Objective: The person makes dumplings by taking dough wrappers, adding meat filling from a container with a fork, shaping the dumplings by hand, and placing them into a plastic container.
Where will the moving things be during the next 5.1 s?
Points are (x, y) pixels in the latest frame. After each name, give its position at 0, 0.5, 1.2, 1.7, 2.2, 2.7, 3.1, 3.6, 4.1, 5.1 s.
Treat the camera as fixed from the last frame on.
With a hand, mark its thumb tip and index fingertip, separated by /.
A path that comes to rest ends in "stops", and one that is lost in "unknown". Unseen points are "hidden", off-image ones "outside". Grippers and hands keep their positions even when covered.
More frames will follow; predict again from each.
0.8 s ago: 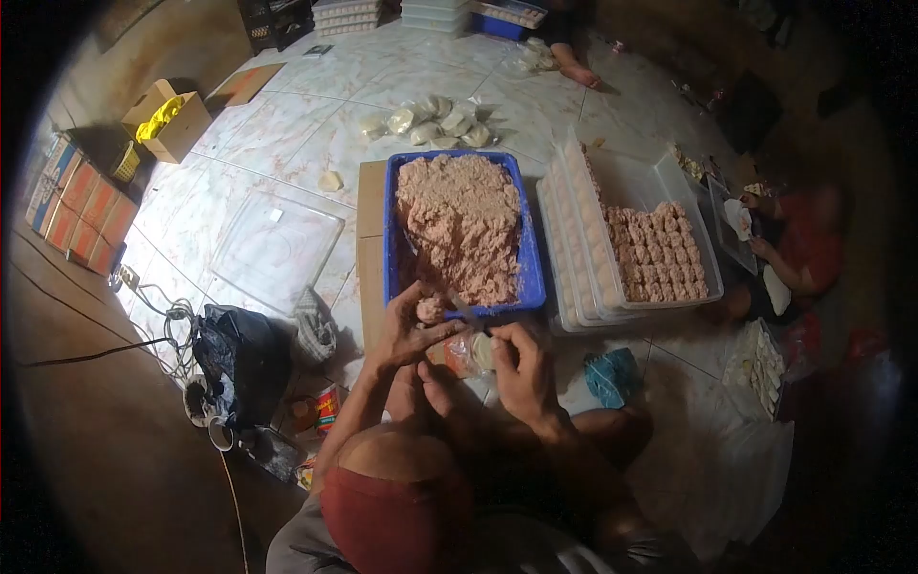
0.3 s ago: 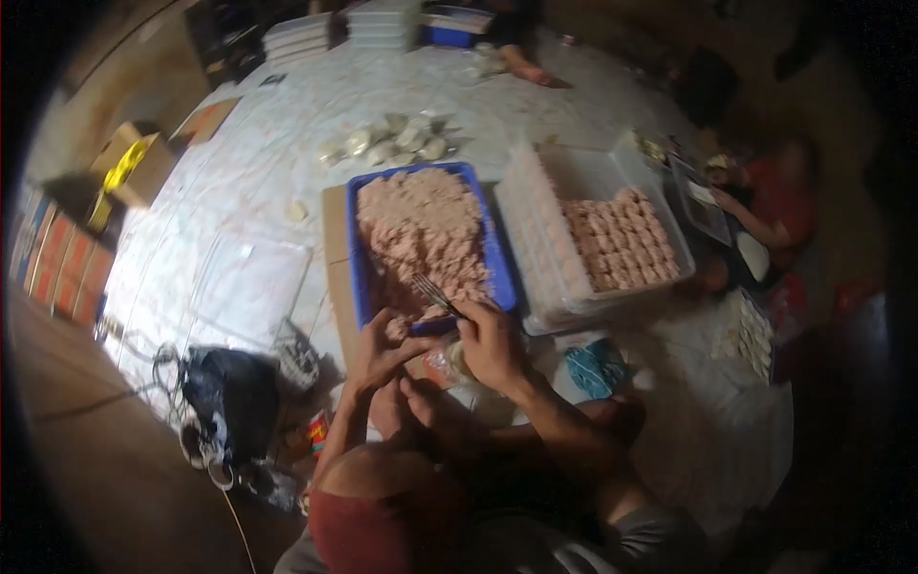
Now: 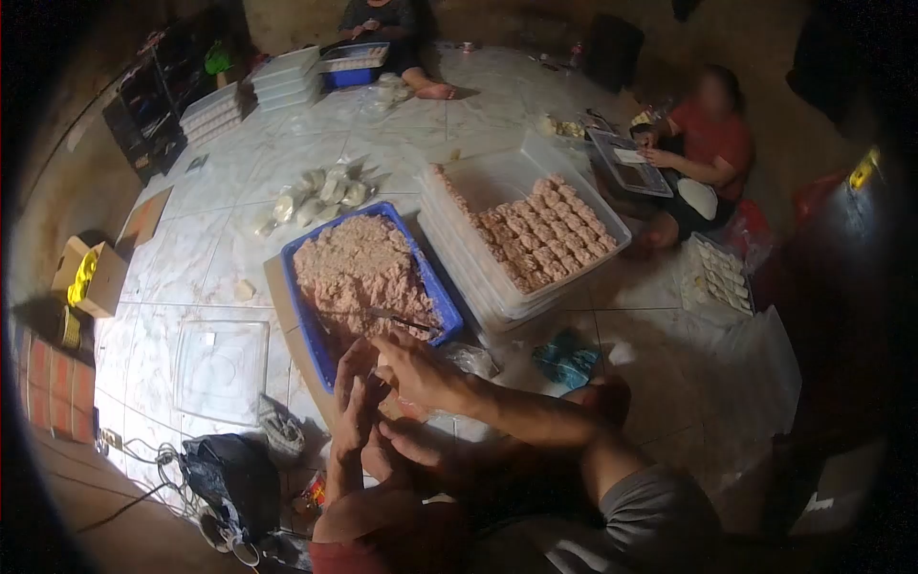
metal fork: (393, 319) (393, 319) (393, 319) (383, 312) (373, 357) (378, 356) (374, 338) (393, 340) (415, 341) (392, 370)
meat-filled dumpling: (377, 375) (522, 164) hidden hidden hidden hidden hidden hidden hidden hidden
round dough wrapper: hidden hidden hidden (438, 377) (429, 406) (423, 414) (411, 399) (412, 411) (388, 360) (360, 368)
left hand: (360, 373)/(371, 351) (432, 430)/(423, 422) (434, 403)/(435, 388) (430, 399)/(431, 391) (431, 402)/(423, 389) (426, 408)/(424, 399) (394, 397)/(390, 390) (408, 404)/(388, 396) (330, 344)/(369, 324) (314, 355)/(362, 339)
right hand: (386, 371)/(380, 344) (517, 169)/(510, 161) (440, 195)/(458, 199) (402, 317)/(402, 314) (386, 341)/(385, 340) (383, 346)/(380, 346) (390, 331)/(389, 328) (384, 330)/(387, 331) (428, 349)/(423, 342) (414, 371)/(408, 369)

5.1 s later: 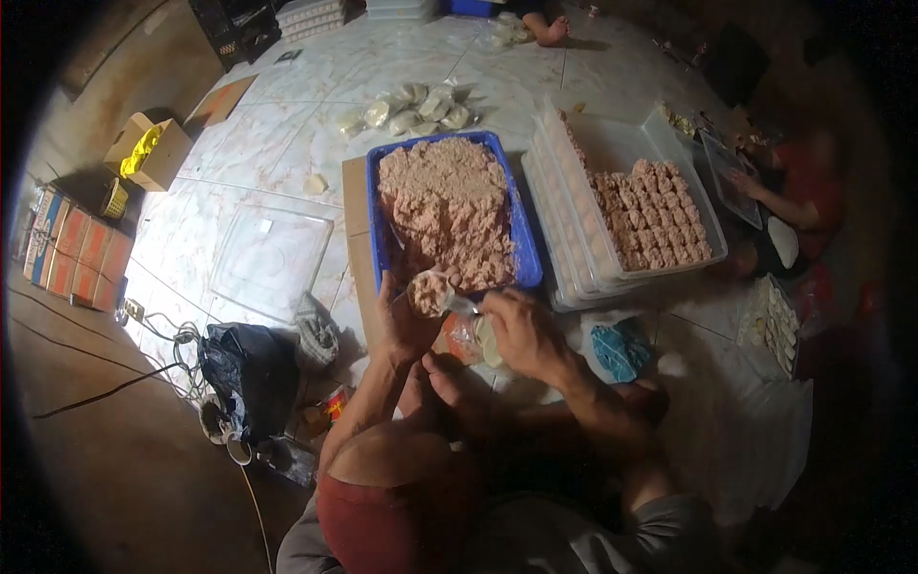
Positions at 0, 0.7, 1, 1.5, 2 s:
metal fork: (466, 306) (450, 312) (482, 295) (503, 265) (473, 327)
left hand: (383, 267)/(440, 263) (391, 275)/(432, 270) (407, 273)/(438, 270) (435, 279)/(452, 271) (409, 266)/(457, 265)
right hand: (488, 314)/(482, 309) (481, 328)/(476, 322) (499, 319)/(499, 311) (518, 289)/(519, 280) (490, 333)/(486, 327)

